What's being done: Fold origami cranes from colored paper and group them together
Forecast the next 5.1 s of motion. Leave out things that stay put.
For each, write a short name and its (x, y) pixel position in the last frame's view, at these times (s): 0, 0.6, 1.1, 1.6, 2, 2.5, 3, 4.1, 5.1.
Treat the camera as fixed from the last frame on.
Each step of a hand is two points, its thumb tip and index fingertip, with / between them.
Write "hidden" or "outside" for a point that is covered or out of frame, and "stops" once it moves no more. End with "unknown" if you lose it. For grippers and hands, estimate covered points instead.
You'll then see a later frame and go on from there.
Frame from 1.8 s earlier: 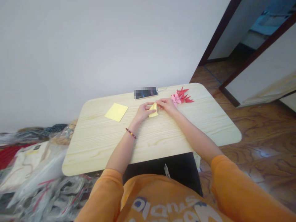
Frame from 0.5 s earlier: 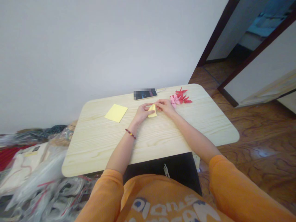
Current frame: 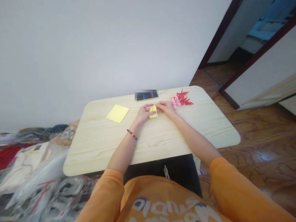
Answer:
left hand: (157, 113)/(154, 105) (156, 112)/(153, 104) (156, 111)/(152, 105) (157, 116)/(156, 108) (157, 115)/(155, 107) (156, 113)/(153, 106) (155, 115)/(153, 108) (152, 111)/(151, 104) (152, 106)/(152, 107)
right hand: (155, 104)/(156, 107) (154, 106)/(156, 108) (153, 108)/(156, 108) (155, 108)/(157, 108) (157, 102)/(158, 107) (154, 110)/(157, 110) (155, 106)/(158, 107) (154, 111)/(154, 111) (153, 107)/(155, 107)

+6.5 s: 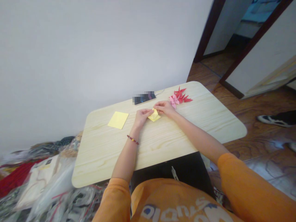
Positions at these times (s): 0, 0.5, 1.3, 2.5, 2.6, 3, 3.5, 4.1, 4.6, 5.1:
left hand: (155, 111)/(154, 111) (155, 111)/(153, 111) (156, 111)/(153, 111) (156, 110)/(154, 110) (156, 111)/(155, 110) (155, 111)/(153, 106) (157, 112)/(153, 109) (152, 108)/(148, 106) (152, 108)/(148, 107) (155, 110)/(151, 108)
right hand: (153, 108)/(154, 108) (154, 105)/(154, 108) (154, 104)/(154, 108) (153, 107)/(156, 108) (154, 106)/(156, 108) (154, 104)/(156, 106) (152, 107)/(155, 108) (152, 108)/(154, 109) (150, 112)/(153, 111) (151, 114)/(155, 115)

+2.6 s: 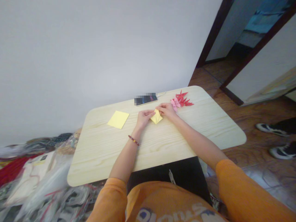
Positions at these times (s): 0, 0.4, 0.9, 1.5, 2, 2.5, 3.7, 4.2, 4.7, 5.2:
partly folded yellow origami paper: (157, 117) (156, 115) (155, 117) (152, 112) (153, 113) (153, 114) (153, 115) (154, 110) stops
left hand: (157, 113)/(155, 111) (156, 113)/(154, 108) (158, 114)/(154, 111) (153, 109)/(149, 108) (153, 109)/(149, 108) (155, 112)/(152, 109) (138, 102)/(146, 108) (154, 112)/(152, 112) (152, 112)/(151, 112) (151, 110)/(151, 112)
right hand: (155, 107)/(157, 109) (155, 106)/(157, 108) (153, 108)/(156, 110) (153, 110)/(155, 111) (151, 113)/(154, 113) (151, 116)/(155, 116) (152, 118)/(154, 117) (153, 112)/(155, 112) stops

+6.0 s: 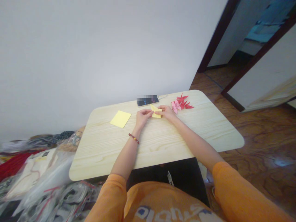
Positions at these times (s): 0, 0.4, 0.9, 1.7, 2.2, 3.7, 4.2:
left hand: (154, 111)/(152, 112) (155, 113)/(153, 115) (153, 112)/(151, 113) (153, 110)/(152, 111) (152, 112)/(152, 111) (152, 110)/(149, 105) (154, 109)/(153, 104)

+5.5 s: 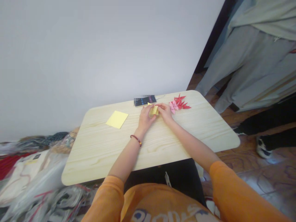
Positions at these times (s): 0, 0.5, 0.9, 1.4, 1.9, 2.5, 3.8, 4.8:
partly folded yellow origami paper: (154, 110) (155, 112) (154, 113) (151, 112) (150, 111) (151, 114) (151, 115) (151, 116)
left hand: (155, 115)/(155, 105) (152, 112)/(154, 109) (153, 110)/(153, 109) (151, 109)/(150, 108) (150, 108)/(150, 108) (152, 110)/(151, 111) stops
right hand: (156, 107)/(155, 106) (155, 107)/(154, 109) (154, 110)/(155, 112) (153, 110)/(151, 110) (151, 109)/(151, 109) (151, 113)/(154, 111) stops

